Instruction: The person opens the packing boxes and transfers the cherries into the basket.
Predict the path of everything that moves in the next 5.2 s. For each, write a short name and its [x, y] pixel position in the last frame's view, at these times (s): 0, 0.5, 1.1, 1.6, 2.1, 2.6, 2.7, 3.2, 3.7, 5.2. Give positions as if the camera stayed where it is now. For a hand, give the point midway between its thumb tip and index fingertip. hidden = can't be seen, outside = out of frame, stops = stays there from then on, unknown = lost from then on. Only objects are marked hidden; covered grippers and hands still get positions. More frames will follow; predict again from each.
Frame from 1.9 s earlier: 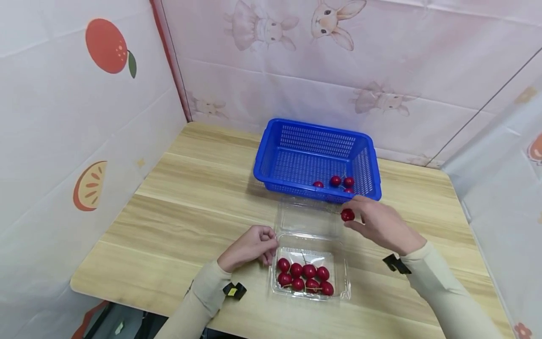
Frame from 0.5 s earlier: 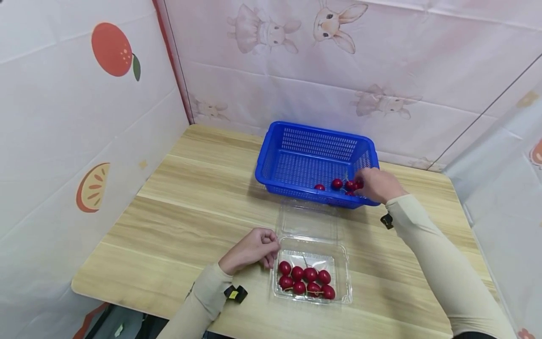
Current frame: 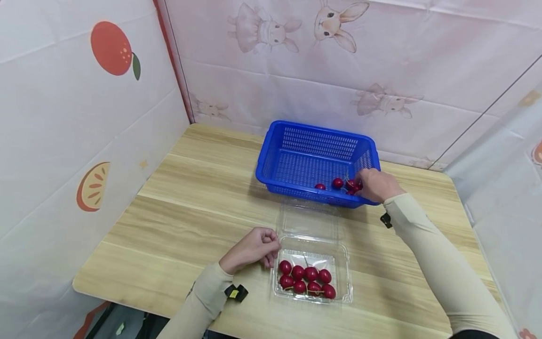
red cherry: [325, 275] [325, 275] [325, 275] [325, 275] [325, 275] [324, 270] [325, 268] [330, 253] [346, 221] [363, 184]
right hand: [351, 191] [351, 189] [331, 214] [321, 254] [321, 274] [321, 276] [320, 275] [327, 258] [339, 227] [353, 191]

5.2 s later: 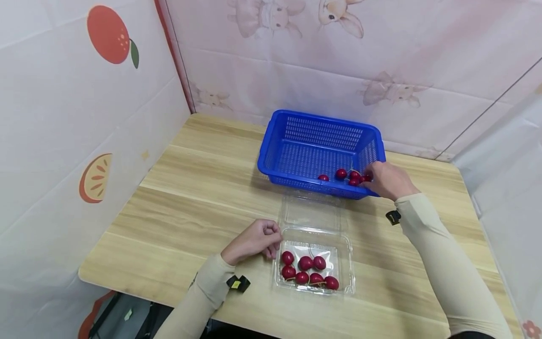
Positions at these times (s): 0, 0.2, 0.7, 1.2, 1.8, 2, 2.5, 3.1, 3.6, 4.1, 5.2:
red cherry: [319, 263] [319, 263] [319, 263] [319, 263] [319, 263] [319, 263] [319, 262] [325, 249] [349, 209] [361, 180] [358, 177]
right hand: [357, 184] [357, 183] [352, 182] [319, 232] [317, 262] [318, 265] [316, 266] [323, 255] [340, 214] [352, 184] [348, 183]

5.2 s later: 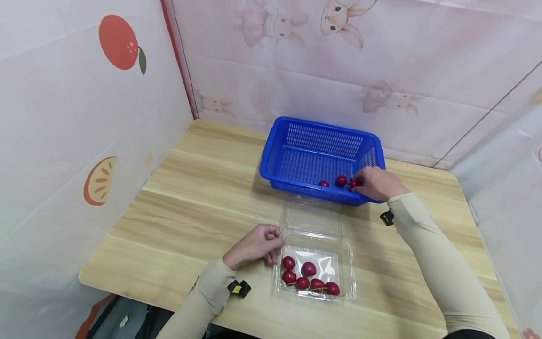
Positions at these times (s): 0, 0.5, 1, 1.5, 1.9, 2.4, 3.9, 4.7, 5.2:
red cherry: [308, 269] [308, 269] [308, 269] [308, 269] [312, 271] [316, 267] [352, 191] [367, 183] [364, 185]
right hand: [348, 188] [346, 191] [321, 237] [311, 269] [309, 272] [313, 270] [344, 193] [354, 186] [353, 186]

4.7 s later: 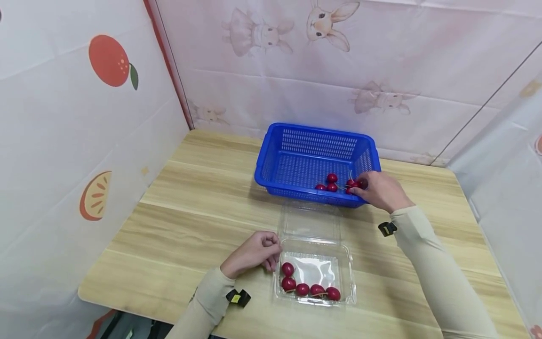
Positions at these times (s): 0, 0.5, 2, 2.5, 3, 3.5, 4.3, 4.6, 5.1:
red cherry: [334, 294] [334, 294] [334, 294] [331, 282] [329, 271] [327, 259] [345, 206] [352, 185] [354, 175]
red cherry: [317, 291] [317, 291] [317, 291] [313, 281] [318, 277] [318, 261] stops
right hand: [349, 187] [349, 188] [309, 262] [310, 289] [310, 281] [309, 269] [339, 210] [342, 189] [345, 178]

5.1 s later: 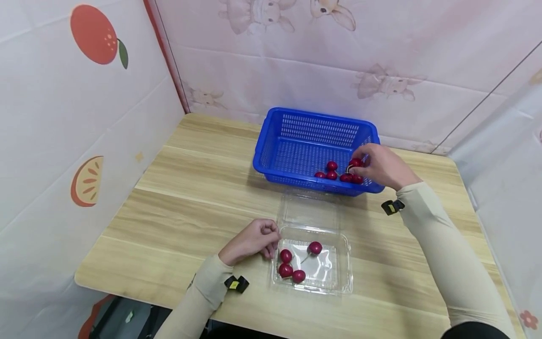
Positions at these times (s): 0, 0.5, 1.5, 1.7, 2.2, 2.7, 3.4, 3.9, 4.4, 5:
red cherry: [315, 248] [315, 248] [315, 248] [315, 248] [319, 256] [318, 258] [323, 250] [332, 232] [344, 195] [353, 163]
right hand: [347, 167] [346, 172] [316, 231] [314, 243] [313, 257] [314, 262] [318, 255] [324, 237] [334, 198] [341, 165]

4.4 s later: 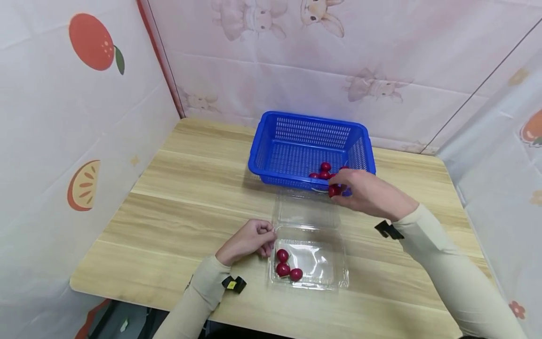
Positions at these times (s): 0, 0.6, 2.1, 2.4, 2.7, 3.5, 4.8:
red cherry: [335, 190] [344, 161] hidden hidden hidden hidden hidden
red cherry: [296, 274] [296, 274] [296, 274] [296, 274] [296, 274] [295, 274] [321, 223]
right hand: [327, 196] [334, 164] [310, 213] [299, 248] [294, 269] [295, 277] [317, 229]

